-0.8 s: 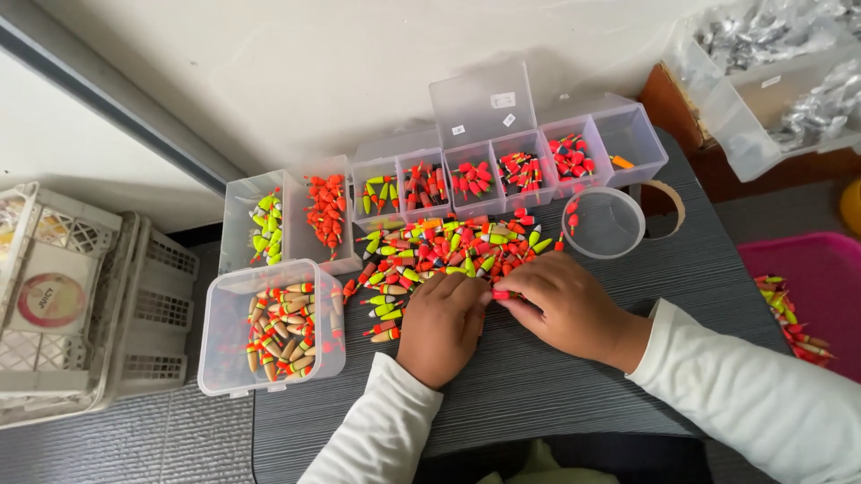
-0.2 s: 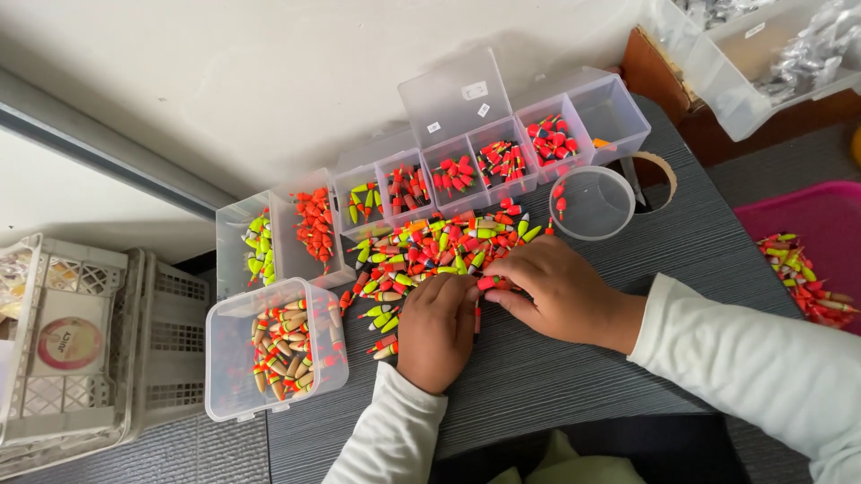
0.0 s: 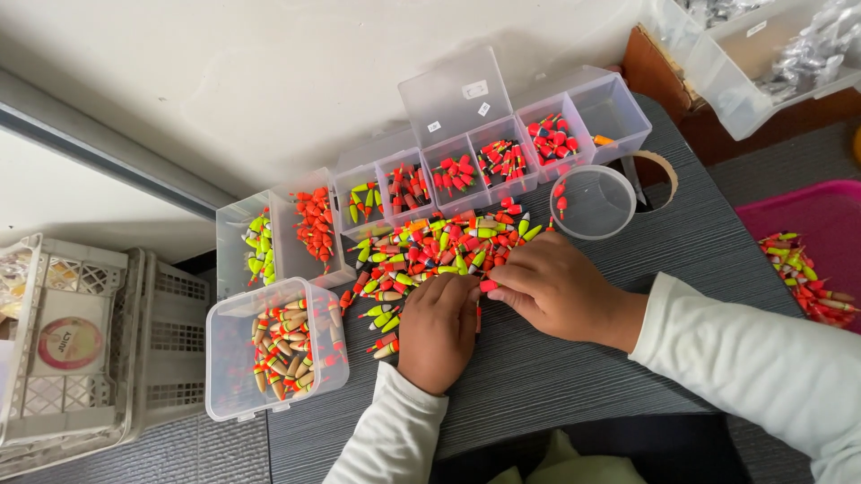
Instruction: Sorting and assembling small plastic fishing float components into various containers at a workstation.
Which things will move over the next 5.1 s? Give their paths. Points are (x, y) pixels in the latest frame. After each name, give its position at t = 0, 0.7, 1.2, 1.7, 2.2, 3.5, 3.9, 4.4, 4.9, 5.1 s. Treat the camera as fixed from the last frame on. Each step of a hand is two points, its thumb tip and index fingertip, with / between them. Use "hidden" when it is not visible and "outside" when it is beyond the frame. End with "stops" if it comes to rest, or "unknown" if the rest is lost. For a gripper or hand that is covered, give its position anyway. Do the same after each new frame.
small red fishing float: (488, 285) (488, 284) (487, 286) (486, 286) (485, 285) (477, 270) hidden hidden hidden hidden
left hand: (474, 287)/(477, 287) (475, 289)/(476, 287) (474, 289)/(474, 288) (473, 287)/(475, 287) (473, 287)/(475, 292) (458, 279)/(461, 274) (425, 274)/(429, 259) (482, 290)/(476, 278) stops
right hand: (493, 294)/(485, 277) (492, 292)/(486, 275) (493, 293)/(489, 280) (492, 290)/(484, 277) (493, 290)/(488, 280) (482, 272)/(480, 267) (475, 237)/(475, 218) (493, 292)/(484, 277) (498, 286)/(476, 275) (501, 284)/(480, 273)

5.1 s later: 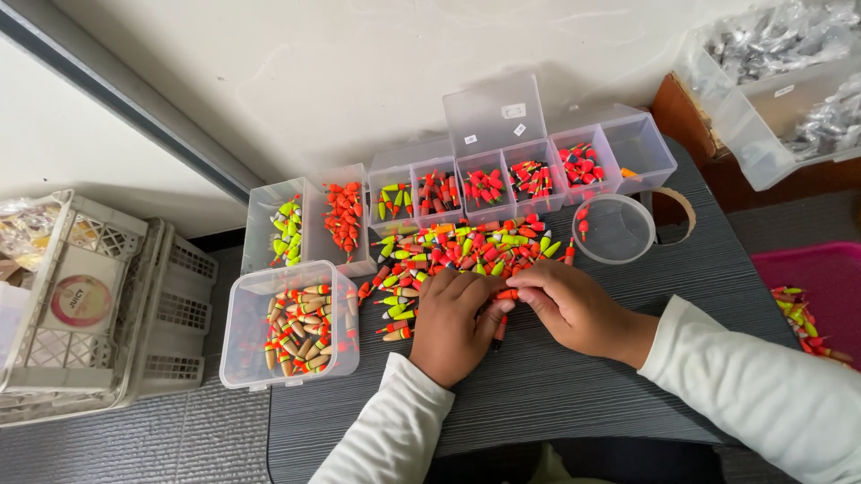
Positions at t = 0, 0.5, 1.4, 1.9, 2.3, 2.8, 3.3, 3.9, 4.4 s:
left hand: (509, 299)/(503, 285) (513, 303)/(504, 289) (516, 310)/(502, 293) (515, 307)/(505, 290) (515, 307)/(502, 291) (516, 308)/(503, 290) (516, 306)/(502, 291) (396, 235)/(397, 240) (316, 231)/(310, 230)
right hand: (523, 293)/(504, 281) (524, 293)/(506, 289) (523, 294)/(507, 291) (523, 295)/(509, 292) (522, 296)/(509, 294) (521, 297)/(508, 296) (522, 296)/(507, 298) (520, 279)/(510, 259) (511, 291)/(503, 265)

